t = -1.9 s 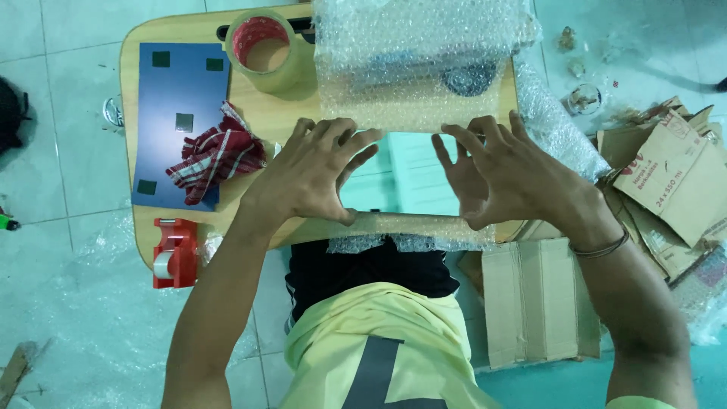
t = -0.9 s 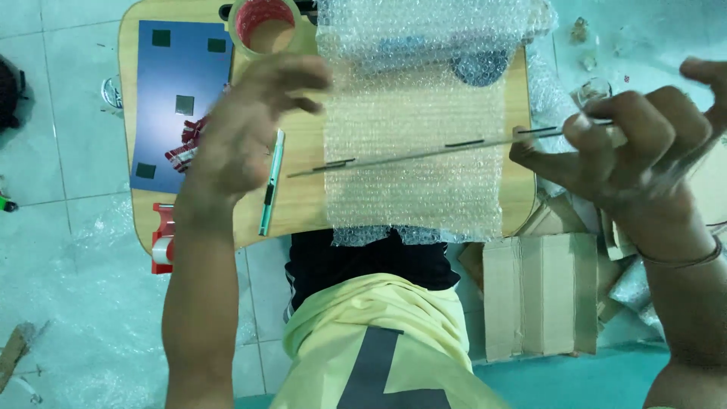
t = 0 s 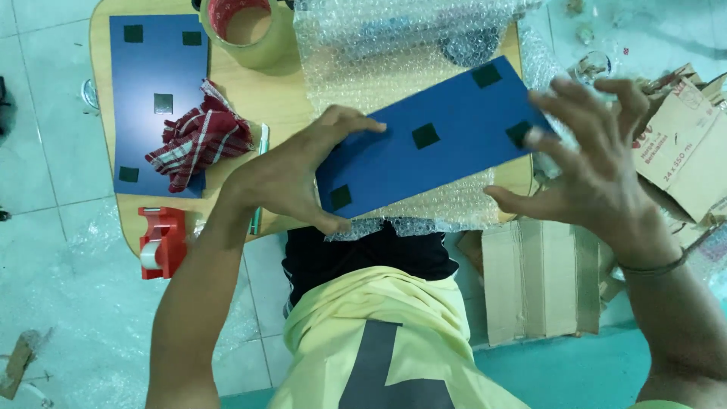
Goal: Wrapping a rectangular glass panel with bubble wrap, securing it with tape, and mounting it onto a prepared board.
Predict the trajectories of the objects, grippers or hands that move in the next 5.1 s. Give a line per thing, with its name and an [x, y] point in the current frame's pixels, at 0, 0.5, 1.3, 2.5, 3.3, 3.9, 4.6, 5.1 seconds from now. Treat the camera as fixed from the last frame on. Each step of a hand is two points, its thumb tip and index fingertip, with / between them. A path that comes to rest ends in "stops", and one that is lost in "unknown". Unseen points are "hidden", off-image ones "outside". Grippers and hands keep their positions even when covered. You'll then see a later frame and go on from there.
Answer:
blue-backed rectangular mirror panel: [429, 139] [414, 160] [412, 149] [407, 139] stops
bubble wrap sheet: [403, 89] [403, 89] [403, 89] [403, 89] [389, 89] [382, 79] [378, 77] [375, 78]
left hand: [337, 227]/[378, 129] [334, 226]/[382, 143] [335, 203]/[377, 119] [354, 240]/[372, 180] [345, 185]/[351, 179] [350, 153]/[343, 141] [350, 158]/[336, 154] [336, 156]/[338, 151]
right hand: [474, 175]/[516, 132] [488, 205]/[464, 96] [471, 202]/[470, 98] [435, 252]/[431, 183] [441, 178]/[442, 169] [410, 159]/[415, 148] [370, 167]/[376, 157] [362, 168]/[368, 145]

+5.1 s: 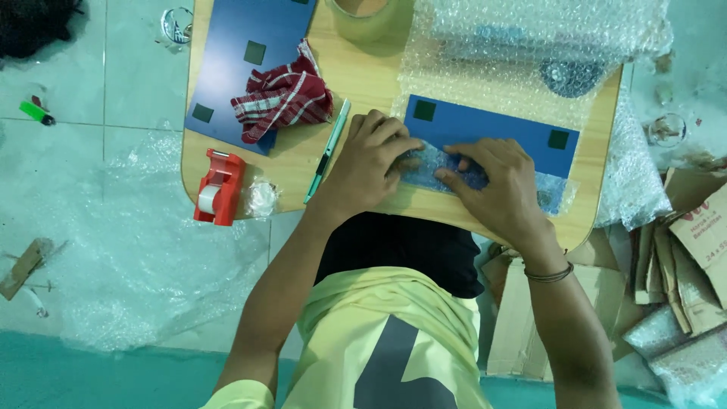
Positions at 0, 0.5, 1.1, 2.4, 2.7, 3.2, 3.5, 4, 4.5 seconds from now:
red tape dispenser: [218, 186] [218, 186] [333, 233] [385, 243] [385, 242] [386, 246] [385, 250] [291, 211] [251, 182]
small strip of clear tape: hidden hidden hidden hidden hidden hidden hidden [457, 215] [462, 196]
left hand: [416, 154]/[419, 149] [265, 170]/[205, 141] [335, 247]/[329, 221] [373, 252]/[378, 228] [375, 253]/[378, 227] [378, 261]/[379, 230] [376, 265]/[380, 232] [299, 235]/[280, 191] [256, 200]/[236, 167]
right hand: [436, 172]/[448, 150] [448, 169]/[458, 156] [371, 264]/[373, 230] [432, 261]/[433, 263] [431, 260]/[434, 259] [424, 260]/[433, 261] [425, 264]/[433, 266] [473, 217]/[469, 220] [468, 207]/[467, 201]

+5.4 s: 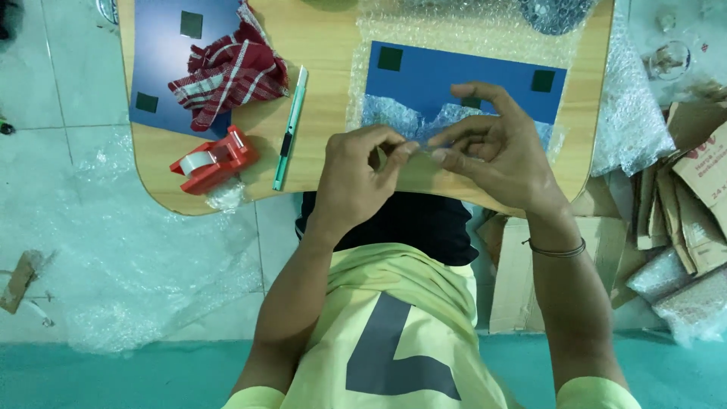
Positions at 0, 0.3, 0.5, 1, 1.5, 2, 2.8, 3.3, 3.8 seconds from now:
small strip of clear tape: [424, 148] [423, 138] [424, 133] [417, 135] [418, 137] [417, 137] [415, 138] [418, 135] [427, 129]
left hand: [414, 150]/[404, 153] [407, 135]/[408, 155] [403, 132]/[408, 151] [402, 136]/[405, 150] [413, 140]/[406, 136] [410, 137]/[401, 143] [409, 139]/[400, 149] [411, 138]/[382, 137] [419, 131]/[384, 110]
right hand: [440, 159]/[456, 91] [444, 134]/[449, 97] [447, 122]/[445, 102] [429, 127]/[446, 99] [427, 137]/[449, 102] [427, 138]/[449, 100] [424, 138]/[448, 100] [427, 137]/[453, 100] [440, 132]/[458, 104]

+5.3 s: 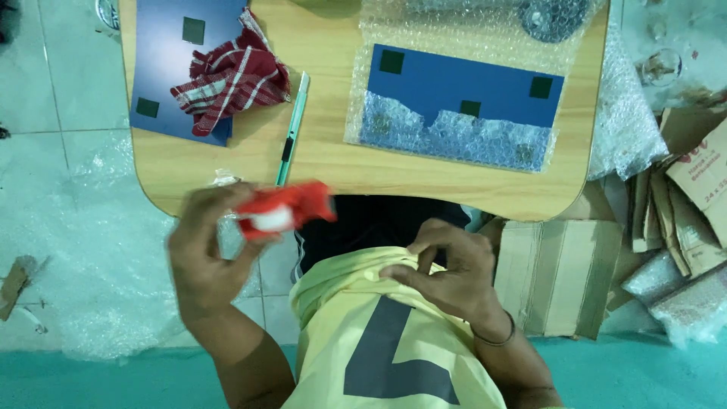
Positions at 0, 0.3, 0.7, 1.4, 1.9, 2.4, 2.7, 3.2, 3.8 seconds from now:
red tape dispenser: [284, 209] [376, 238] [377, 233] [378, 231] [382, 233] [376, 228] [378, 232] [380, 233] [382, 240]
left hand: [281, 236]/[245, 191] [352, 267]/[369, 237] [358, 256]/[380, 235] [367, 250]/[373, 229] [369, 253]/[370, 231] [363, 246]/[356, 219] [361, 247]/[361, 218] [366, 251]/[357, 216] [360, 255]/[355, 222]
right hand: [388, 274]/[413, 253] [379, 279]/[396, 238] [391, 263]/[406, 223] [398, 245]/[410, 241] [410, 247]/[417, 254] [429, 243]/[433, 254] [427, 250]/[432, 258] [423, 252]/[428, 259] [422, 258]/[430, 263]

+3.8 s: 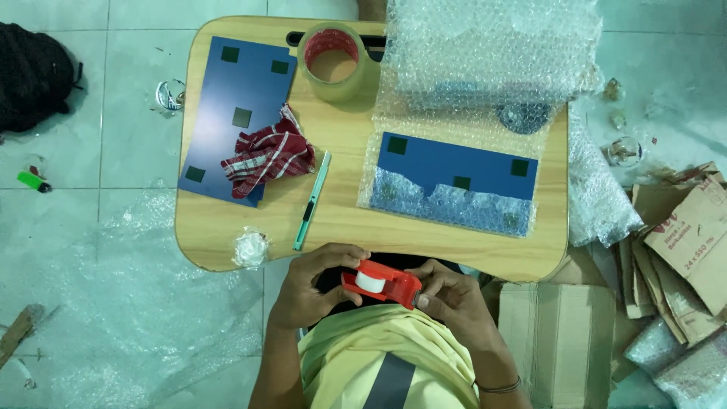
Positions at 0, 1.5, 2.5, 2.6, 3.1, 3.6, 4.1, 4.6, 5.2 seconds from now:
red tape dispenser: [382, 284] [383, 287] [305, 257] [284, 246] [231, 228] [232, 227] [239, 223] stops
small strip of clear tape: hidden hidden [435, 261] [438, 261] [444, 267] [447, 257] [441, 255] [424, 266] [400, 205]
left hand: [362, 295]/[358, 264] [363, 298]/[359, 267] [288, 281]/[275, 247] [280, 272]/[252, 242] [228, 247]/[195, 228] [229, 242]/[198, 224] [262, 248]/[216, 218] [434, 286]/[427, 240] [404, 204]/[398, 202]
right hand: [417, 301]/[425, 306] [416, 304]/[424, 308] [470, 287]/[453, 289] [471, 283]/[452, 283] [463, 288]/[458, 270] [517, 346]/[449, 257] [486, 343]/[445, 241] [452, 333]/[472, 209] [417, 238]/[437, 217]

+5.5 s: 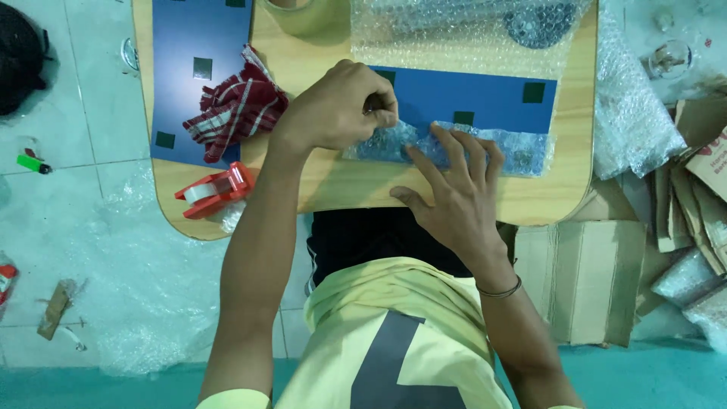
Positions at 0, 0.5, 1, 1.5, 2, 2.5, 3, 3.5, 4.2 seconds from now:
blue-backed rectangular mirror panel: [456, 119] [456, 119] [456, 119] [457, 116] [456, 116] [456, 115] [452, 121] [447, 132] [447, 132]
red tape dispenser: [215, 191] [215, 191] [215, 191] [215, 191] [215, 191] [215, 191] [215, 191] [215, 191] [280, 215]
small strip of clear tape: [396, 124] [394, 119] [394, 115] [394, 104] [395, 104] hidden hidden hidden hidden
left hand: [388, 124]/[390, 121] [386, 119]/[386, 113] [388, 115]/[394, 104] [393, 99]/[374, 65] [398, 105]/[378, 69] [402, 89]/[380, 66] [384, 111]/[376, 86] [218, 192]/[162, 167] [288, 226]/[258, 206]
right hand: [387, 186]/[409, 150] [388, 182]/[410, 144] [386, 182]/[410, 143] [386, 183]/[408, 139] [385, 184]/[406, 138] [383, 186]/[406, 138] [388, 190]/[407, 149] [443, 207]/[434, 202] [424, 219]/[410, 220]

